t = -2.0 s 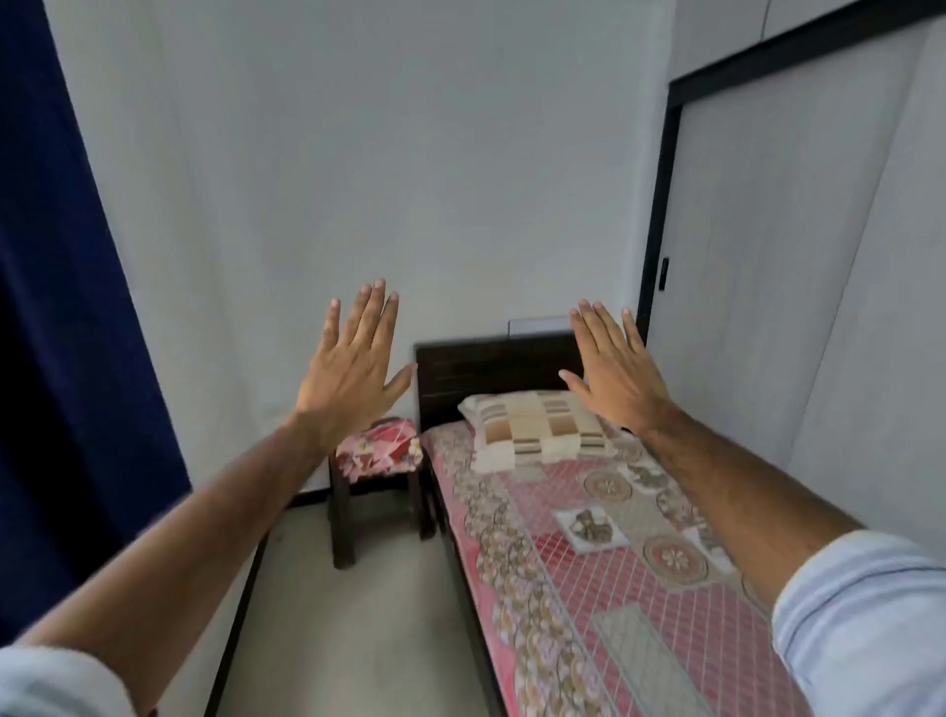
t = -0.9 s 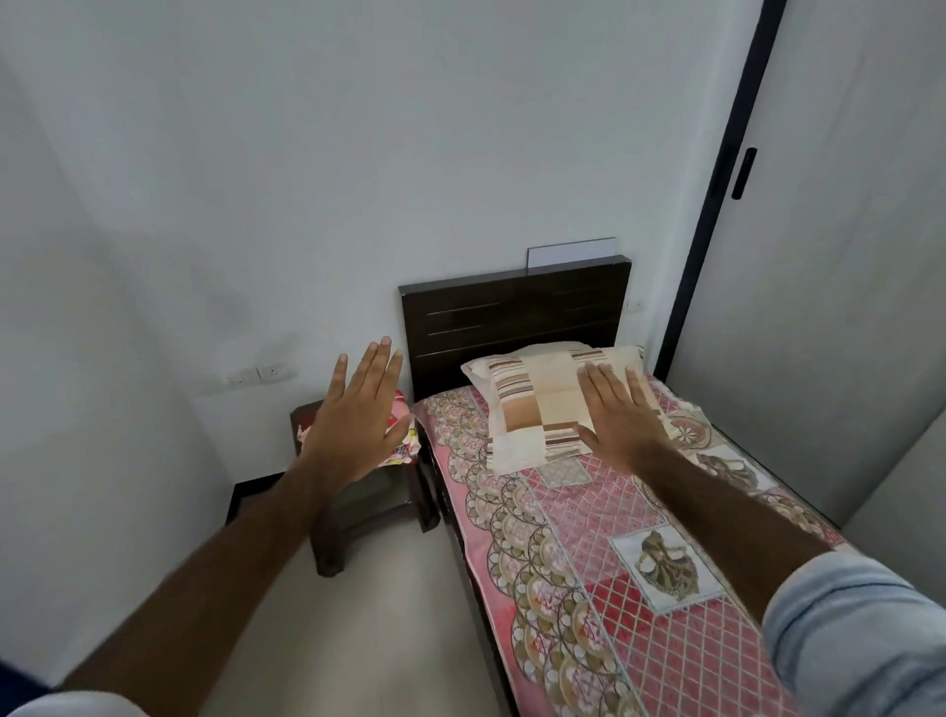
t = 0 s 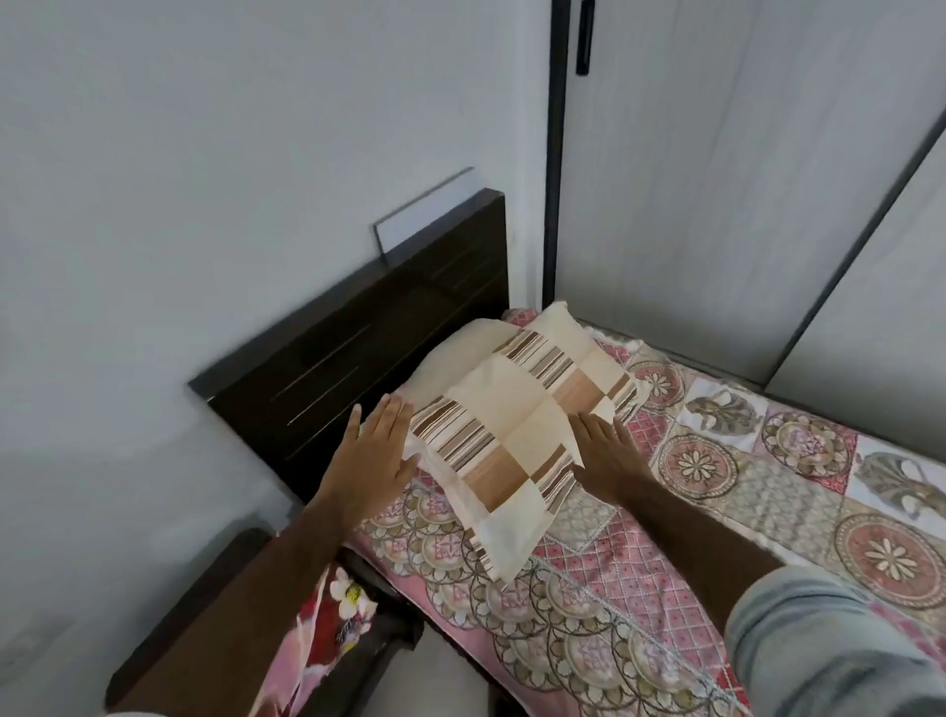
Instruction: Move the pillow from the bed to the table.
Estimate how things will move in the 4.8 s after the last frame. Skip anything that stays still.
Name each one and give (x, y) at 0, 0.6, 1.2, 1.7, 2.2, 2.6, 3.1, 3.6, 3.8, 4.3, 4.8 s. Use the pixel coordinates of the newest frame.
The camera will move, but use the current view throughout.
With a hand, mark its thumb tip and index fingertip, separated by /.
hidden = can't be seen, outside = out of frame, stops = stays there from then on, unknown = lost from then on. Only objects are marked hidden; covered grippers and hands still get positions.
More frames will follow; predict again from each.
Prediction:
beige and brown patchwork pillow: (520, 429) (524, 418) (520, 433) (610, 554) outside hidden hidden hidden hidden hidden hidden
left hand: (417, 449)/(408, 399) (480, 407)/(477, 382) (470, 382)/(469, 400) (626, 450)/(624, 441) outside unknown
right hand: (569, 461)/(577, 411) (565, 460)/(580, 468) (558, 418)/(566, 423) (730, 570)/(711, 587) unknown

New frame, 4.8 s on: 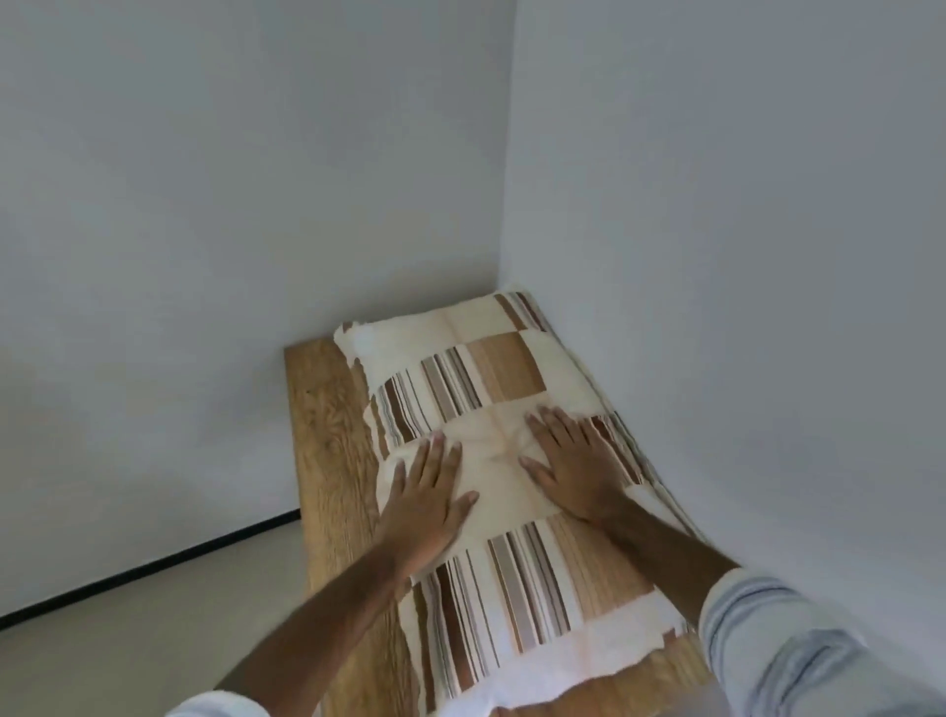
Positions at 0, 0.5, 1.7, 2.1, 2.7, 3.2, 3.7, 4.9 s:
beige and brown patchwork pillow: (503, 473) (475, 468) stops
left hand: (471, 489)/(451, 441) (310, 597)/(269, 556) unknown
right hand: (525, 457)/(532, 415) (312, 553)/(297, 496) unknown

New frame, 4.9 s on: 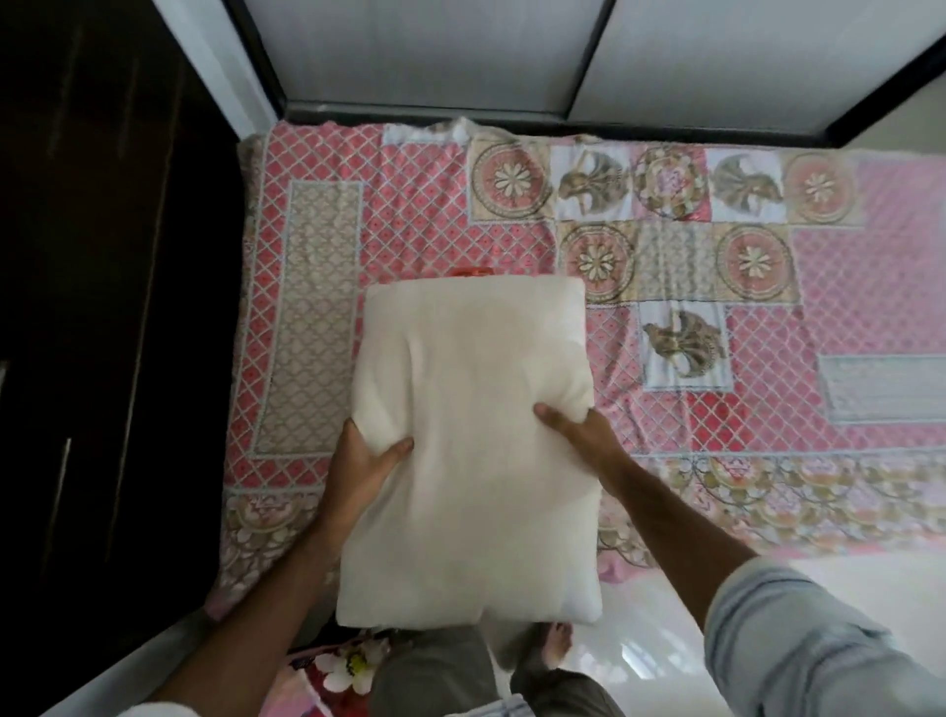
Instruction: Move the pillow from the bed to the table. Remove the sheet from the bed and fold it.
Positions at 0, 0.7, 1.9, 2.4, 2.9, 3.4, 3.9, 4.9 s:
plain cream pillow: (473, 451) outside outside outside outside outside outside hidden
left hand: (414, 442)/(375, 413) outside outside outside outside outside outside outside
right hand: (540, 410)/(550, 407) outside outside unknown

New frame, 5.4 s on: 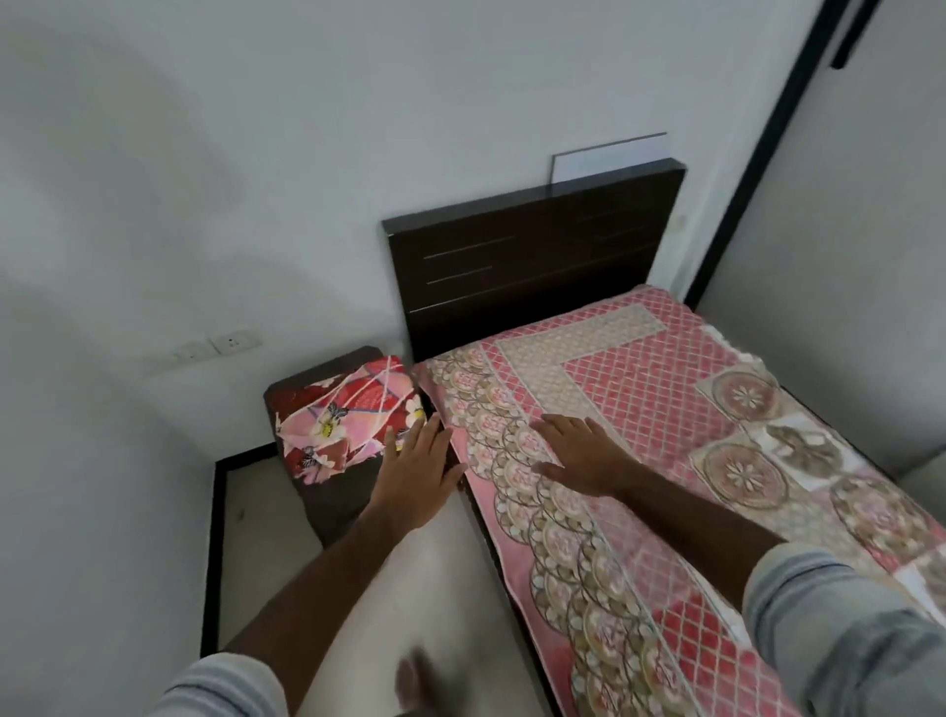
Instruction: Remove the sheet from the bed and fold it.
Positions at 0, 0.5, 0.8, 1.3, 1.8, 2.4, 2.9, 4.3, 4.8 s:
pink patterned bed sheet: (709, 488) (709, 488) (709, 488) (709, 488) (536, 373) (523, 337) (555, 356) (664, 399) (663, 428)
left hand: (463, 460)/(450, 431) (390, 356)/(384, 361) (400, 343)/(398, 337) (424, 368)/(426, 355) (425, 367)/(425, 367) (448, 356)/(453, 351) (473, 370)/(473, 378) (581, 369)/(592, 353) (581, 368)/(591, 359)
right hand: (533, 466)/(535, 421) (450, 366)/(454, 350) (455, 348)/(459, 339) (457, 366)/(462, 347) (458, 373)/(466, 357) (477, 351)/(493, 331) (500, 346)/(502, 356) (628, 395)/(630, 399) (669, 376)/(668, 389)

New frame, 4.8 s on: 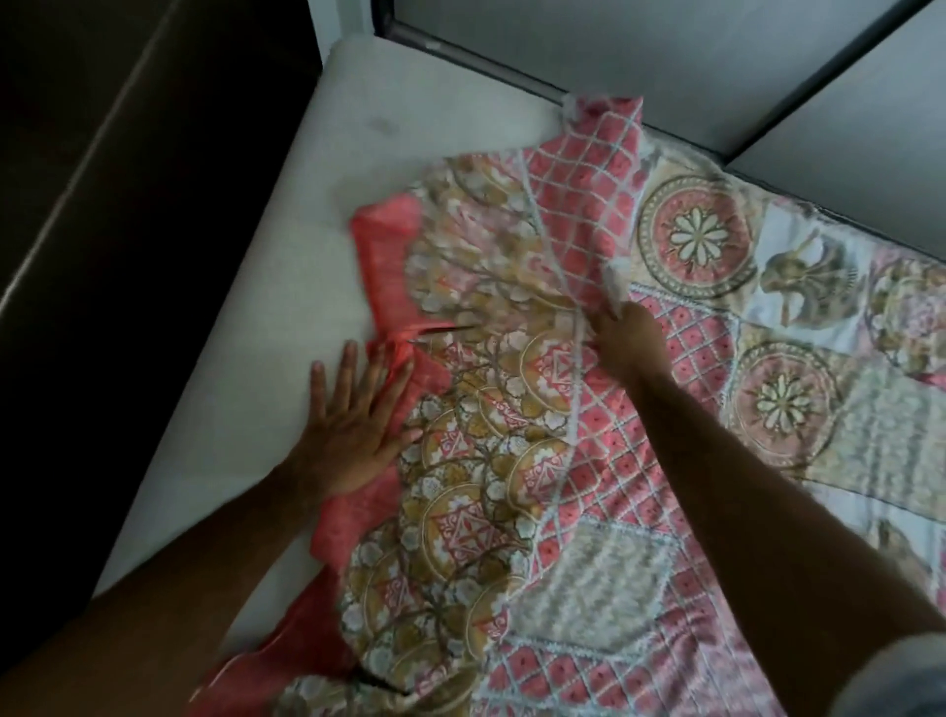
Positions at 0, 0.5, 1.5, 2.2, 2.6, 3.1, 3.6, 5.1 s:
pink patterned bed sheet: (665, 444) (758, 564) outside outside outside outside outside outside
left hand: (416, 426)/(404, 365) (420, 425)/(403, 358) outside outside outside outside outside outside
right hand: (591, 307)/(595, 330) (591, 625)/(638, 570) outside outside outside outside outside outside

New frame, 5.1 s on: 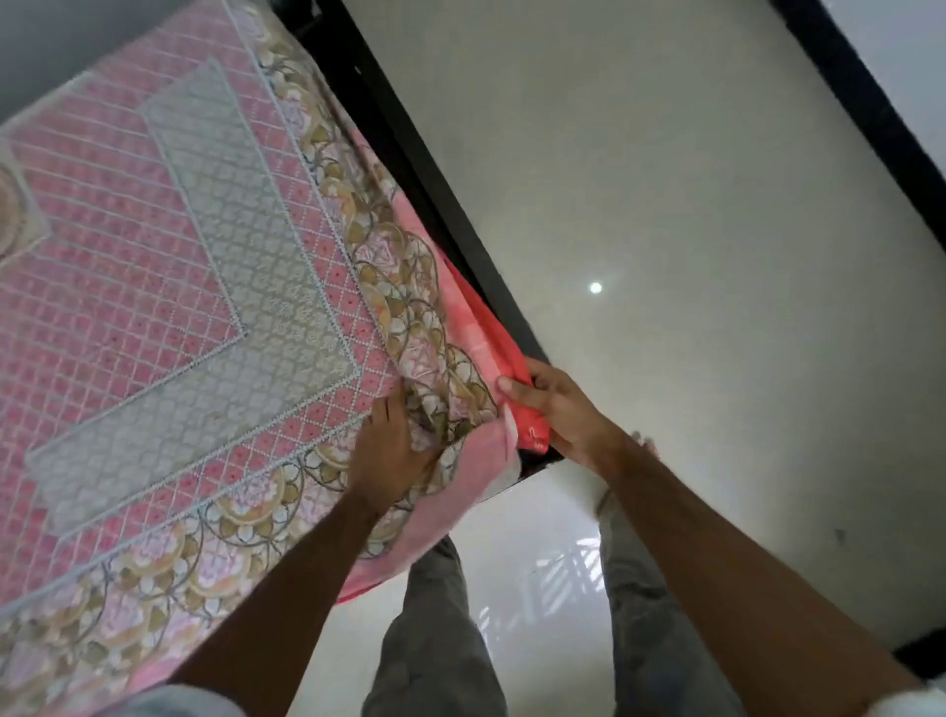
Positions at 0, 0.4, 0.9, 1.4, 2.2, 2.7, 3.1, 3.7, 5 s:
pink patterned bed sheet: (192, 340) (211, 315) (182, 331) (181, 307) (170, 262) (179, 238) (134, 254) (24, 259) (24, 259)
left hand: (446, 447)/(399, 385) (460, 419)/(417, 377) (408, 304)/(371, 293) (350, 182)/(291, 150) (326, 135)/(273, 122) (324, 126)/(271, 116) (345, 88)/(311, 98) (545, 107)/(476, 115) (597, 239)/(556, 287)
right hand: (500, 389)/(489, 382) (567, 378)/(556, 368) (484, 254)/(483, 257) (355, 70)/(355, 60) (308, 8)/outside outside outside outside (415, 110)/(385, 166)

